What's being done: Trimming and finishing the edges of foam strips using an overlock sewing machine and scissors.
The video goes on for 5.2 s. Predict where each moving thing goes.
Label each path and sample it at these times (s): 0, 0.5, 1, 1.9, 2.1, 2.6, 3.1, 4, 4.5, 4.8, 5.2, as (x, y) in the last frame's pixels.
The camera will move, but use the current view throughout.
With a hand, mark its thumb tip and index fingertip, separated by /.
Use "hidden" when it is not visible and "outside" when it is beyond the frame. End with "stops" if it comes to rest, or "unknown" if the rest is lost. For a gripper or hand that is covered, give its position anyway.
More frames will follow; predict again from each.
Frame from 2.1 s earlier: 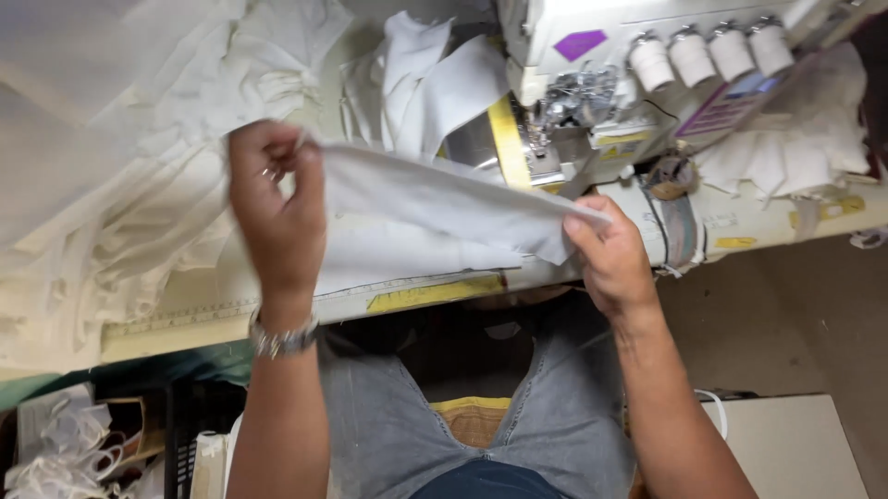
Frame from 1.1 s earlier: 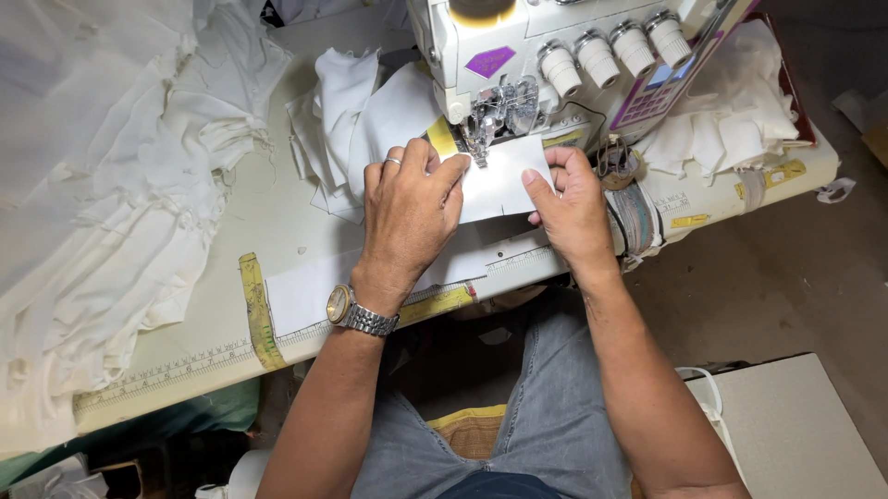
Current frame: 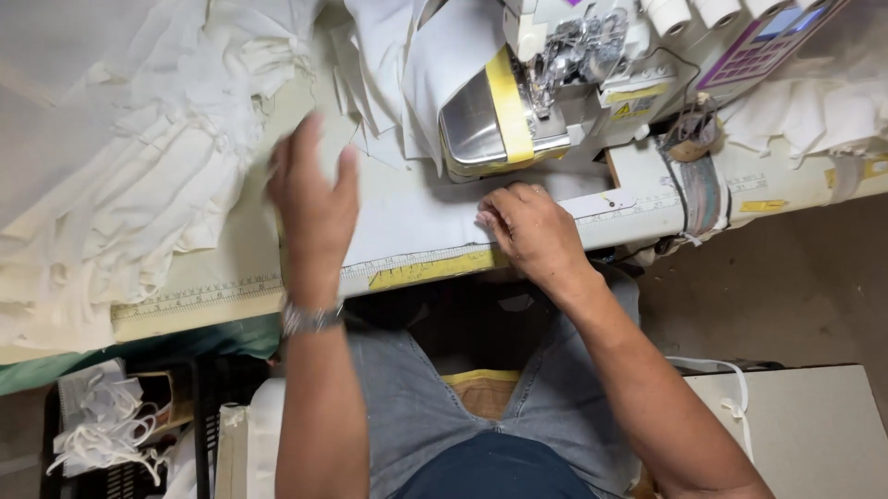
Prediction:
white foam strip: (402, 222) (427, 242) (552, 153) (542, 117) (468, 35) (402, 43) (384, 78) stops
stack of white foam strips: hidden hidden hidden hidden hidden hidden outside (492, 340) (483, 304) (483, 314) (485, 314)
left hand: (353, 151)/(327, 114) (364, 252)/(355, 242) (528, 159)/(538, 140) (517, 115)/(517, 107) (508, 88)/(506, 82) outside outside (459, 337)/(432, 275) (468, 327)/(446, 274) (460, 326)/(451, 279) (464, 331)/(466, 297)
right hand: (482, 219)/(488, 215) (495, 226)/(494, 207) (590, 146)/(595, 135) (596, 122)/(618, 117) (585, 138)/(610, 128) (596, 164)/(606, 150) (579, 173)/(587, 158) (498, 296)/(491, 276) (492, 311)/(486, 287) (496, 313)/(487, 293) (497, 312)/(485, 299)

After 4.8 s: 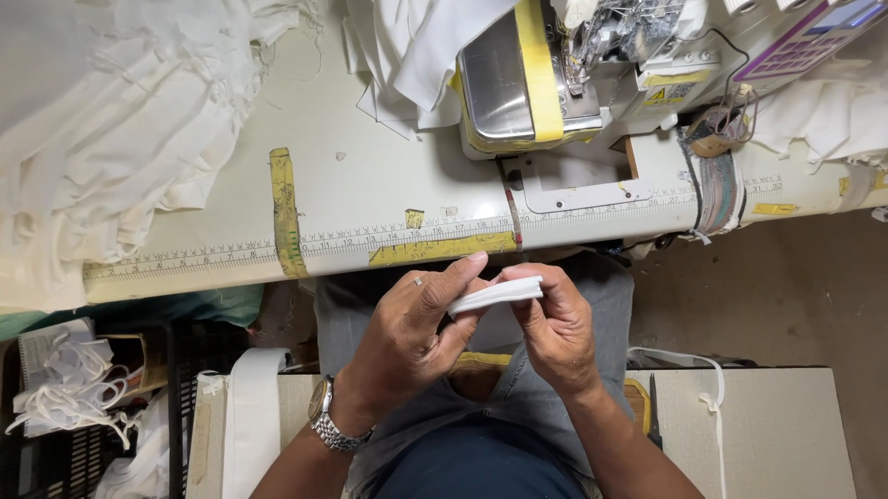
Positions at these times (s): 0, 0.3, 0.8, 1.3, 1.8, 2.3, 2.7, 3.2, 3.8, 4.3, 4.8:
black-handled scissors: (655, 421) (655, 421) (655, 421) (655, 434) (656, 441) (656, 444) (655, 435) (622, 379) (505, 309) (490, 274) (494, 273)
stack of white foam strips: (495, 294) (497, 294) (401, 289) (439, 195) (427, 197) (427, 197) (427, 197) (416, 199) stops
left hand: (480, 306)/(481, 256) (488, 311)/(495, 276) (324, 251)/(327, 236) (296, 202)/(291, 227) (290, 209)/(285, 199) (388, 244)/(393, 241) (449, 224)/(445, 218) (461, 213)/(452, 214) (459, 218)/(456, 223) (467, 224)/(472, 221) (469, 227)/(469, 226)
right hand: (515, 295)/(505, 273) (515, 293)/(503, 279) (464, 342)/(460, 340) (532, 182)/(554, 187) (587, 206)/(603, 178) (659, 465)/(674, 455) (649, 467)/(659, 457) (607, 427)/(601, 375) (508, 355)/(495, 319) (484, 317)/(483, 284) (480, 316)/(482, 290)

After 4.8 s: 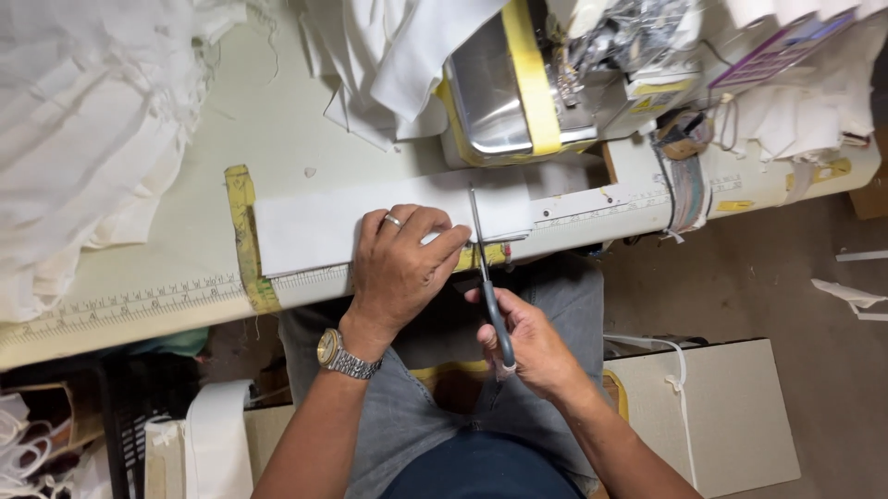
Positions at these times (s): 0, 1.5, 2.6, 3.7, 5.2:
black-handled scissors: (488, 284) hidden (737, 121) stops
white foam strip: hidden hidden (552, 142) outside (464, 10)
left hand: (459, 238)/(460, 238) (271, 238)/(247, 231) (453, 92)/(471, 73) (505, 9)/(504, 9) (465, 315)/(480, 312)
right hand: (475, 328)/(471, 299) (665, 259)/(661, 253) (589, 137)/(597, 131) (594, 162)/(635, 128) (469, 231)/(460, 188)

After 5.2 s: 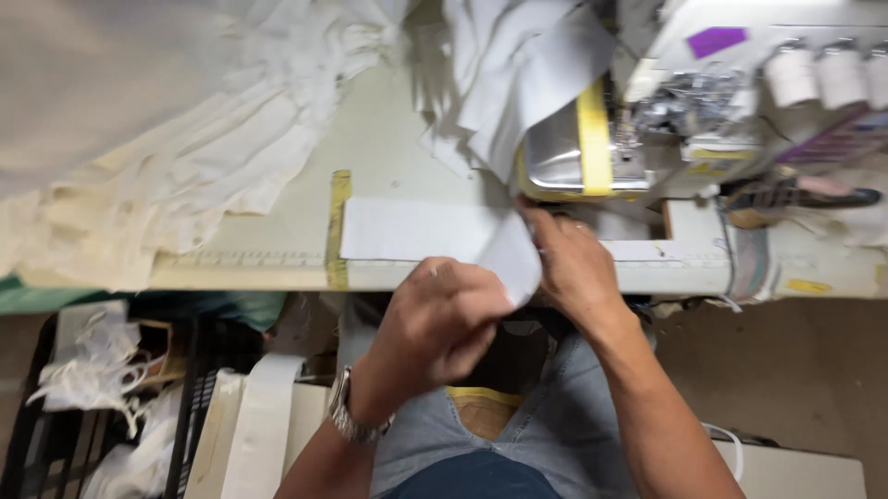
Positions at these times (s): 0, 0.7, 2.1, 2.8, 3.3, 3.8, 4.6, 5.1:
white foam strip: (511, 261) (612, 186) (543, 70) (543, 70) (543, 70) (543, 70) (543, 70) hidden
white foam strip: hidden hidden hidden (451, 229) (595, 185) (594, 184) (599, 168) (539, 26)
left hand: (501, 315)/(514, 312) (598, 182)/(607, 175) (328, 234)/(324, 220) (417, 262)/(424, 248) (509, 140)/(521, 112) (579, 186)/(602, 167) (580, 171)/(604, 154) (565, 66)/(579, 62)
right hand: (523, 257)/(522, 218) (665, 188)/(670, 181) (523, 254)/(527, 240) (519, 254)/(517, 202) (644, 186)/(652, 173) unknown

